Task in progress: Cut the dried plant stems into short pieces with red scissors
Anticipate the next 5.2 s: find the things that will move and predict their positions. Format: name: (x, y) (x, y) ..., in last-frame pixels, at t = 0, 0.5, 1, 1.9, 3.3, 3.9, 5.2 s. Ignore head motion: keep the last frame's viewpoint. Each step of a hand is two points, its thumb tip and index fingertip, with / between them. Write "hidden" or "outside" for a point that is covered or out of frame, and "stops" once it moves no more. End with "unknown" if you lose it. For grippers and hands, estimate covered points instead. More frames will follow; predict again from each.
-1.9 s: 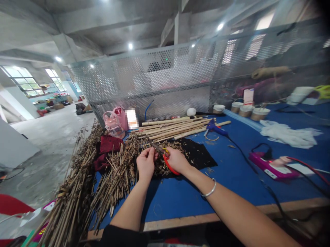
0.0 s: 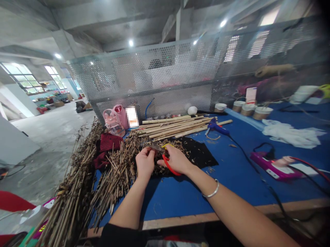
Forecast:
red and yellow scissors: (164, 154) (164, 155) (165, 155) (166, 152) (187, 181) stops
left hand: (154, 149)/(156, 149) (153, 149)/(155, 149) (152, 147)/(155, 148) (154, 154)/(153, 150) (130, 164)/(131, 162) (129, 153)/(131, 147) (126, 150)/(128, 148)
right hand: (158, 161)/(165, 154) (158, 160)/(165, 156) (160, 162)/(164, 155) (159, 155)/(169, 156) (180, 187)/(185, 184) (181, 190)/(183, 183) (180, 191)/(183, 184)

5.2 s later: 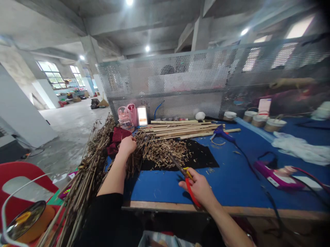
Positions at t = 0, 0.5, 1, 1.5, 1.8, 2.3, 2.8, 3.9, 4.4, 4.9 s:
red and yellow scissors: (186, 176) (187, 177) (186, 176) (186, 139) (183, 146) (177, 150) (179, 155) stops
dried plant stem: hidden (137, 132) (127, 112) (163, 136) (164, 139) (171, 153) (172, 157) (170, 155) stops
left hand: (135, 142)/(137, 142) (143, 138)/(145, 136) (134, 118)/(136, 119) (167, 137)/(167, 136) (165, 141)/(167, 141) (172, 149)/(172, 151) (175, 152)/(174, 156) (171, 150)/(172, 155) (169, 150)/(172, 153) (170, 149)/(172, 149)
right hand: (180, 182)/(183, 177) (180, 183)/(185, 180) (179, 182)/(184, 177) (177, 139)/(182, 141) (174, 147)/(182, 147) (172, 156)/(177, 152) (173, 160)/(180, 158) (172, 161)/(178, 156) stops

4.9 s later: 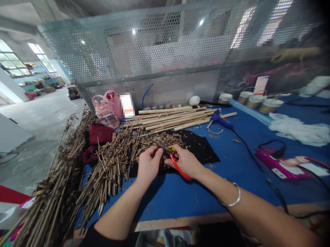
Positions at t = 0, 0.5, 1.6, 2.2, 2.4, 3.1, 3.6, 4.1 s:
dried plant stem: (163, 154) (166, 155) (161, 153) (164, 153) (164, 154) (162, 152) (161, 150) (158, 149)
left hand: (162, 150)/(165, 148) (165, 153)/(169, 157) (159, 150)/(163, 151) (165, 153)/(166, 154) (164, 152)/(166, 153) (162, 150)/(164, 149) (162, 150)/(165, 149) (160, 148)/(161, 148)

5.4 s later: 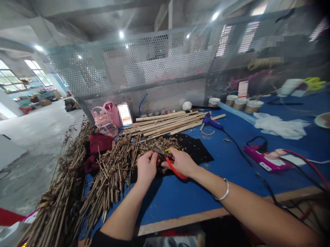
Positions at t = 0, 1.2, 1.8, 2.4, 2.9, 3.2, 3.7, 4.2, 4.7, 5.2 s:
red and yellow scissors: (168, 157) (167, 158) (173, 150) (174, 151) (173, 151) (173, 151) (173, 152) (182, 144) (174, 149) (170, 152)
dried plant stem: hidden hidden hidden hidden hidden hidden (130, 142) (154, 146) (149, 139) (159, 148)
left hand: (157, 153)/(160, 159) (156, 152)/(158, 159) (136, 151)/(137, 149) (125, 152)/(124, 148) (137, 154)/(134, 153) (131, 150)/(132, 152) (130, 144)/(131, 145) (159, 156)/(162, 155) (155, 148)/(153, 150) (162, 150)/(160, 150)
right hand: (163, 163)/(169, 157) (162, 165)/(169, 159) (169, 157)/(172, 150) (168, 157)/(171, 151) (168, 158)/(173, 153) (168, 158)/(174, 154) (168, 159)/(171, 153) (173, 147)/(177, 145) (165, 156)/(169, 153) (158, 160)/(166, 157)

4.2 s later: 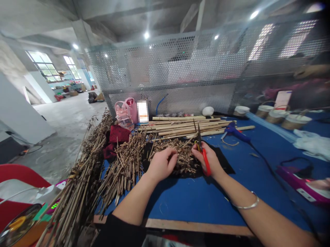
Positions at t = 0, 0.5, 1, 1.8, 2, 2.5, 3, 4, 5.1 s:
red and yellow scissors: (202, 149) (191, 152) (188, 154) (192, 161) (189, 160) (186, 159) (187, 159) (186, 146) (184, 155)
dried plant stem: (171, 145) (168, 137) (177, 148) (174, 150) (175, 156) (168, 151) (170, 153) (158, 139) (187, 175)
left hand: (176, 156)/(178, 156) (173, 148)/(170, 149) (179, 150)/(177, 151) (172, 150)/(173, 149) (176, 153)/(175, 153) (168, 153)/(168, 151) (174, 155)/(174, 157) (157, 139)/(157, 142) (188, 165)/(187, 161)
right hand: (191, 150)/(194, 149) (181, 157)/(186, 155) (175, 160)/(183, 159) (183, 169)/(186, 165) (181, 170)/(184, 165) (187, 165)/(187, 164) (187, 165)/(186, 163) (194, 148)/(188, 140) (178, 161)/(183, 160)

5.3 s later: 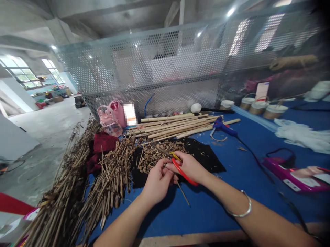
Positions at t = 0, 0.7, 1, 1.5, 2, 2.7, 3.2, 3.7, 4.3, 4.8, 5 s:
dried plant stem: (178, 184) (178, 185) (177, 184) (176, 183) (176, 183) (172, 182) (174, 181) (172, 181) (171, 181) stops
left hand: (174, 169)/(174, 164) (175, 172)/(174, 172) (173, 174)/(174, 171) (171, 170)/(173, 171) (171, 171)/(175, 166) (170, 167)/(169, 168) (171, 168)/(169, 166) (170, 165)/(171, 165) (166, 164)/(171, 166) (169, 163)/(170, 168) (168, 162)/(168, 168)

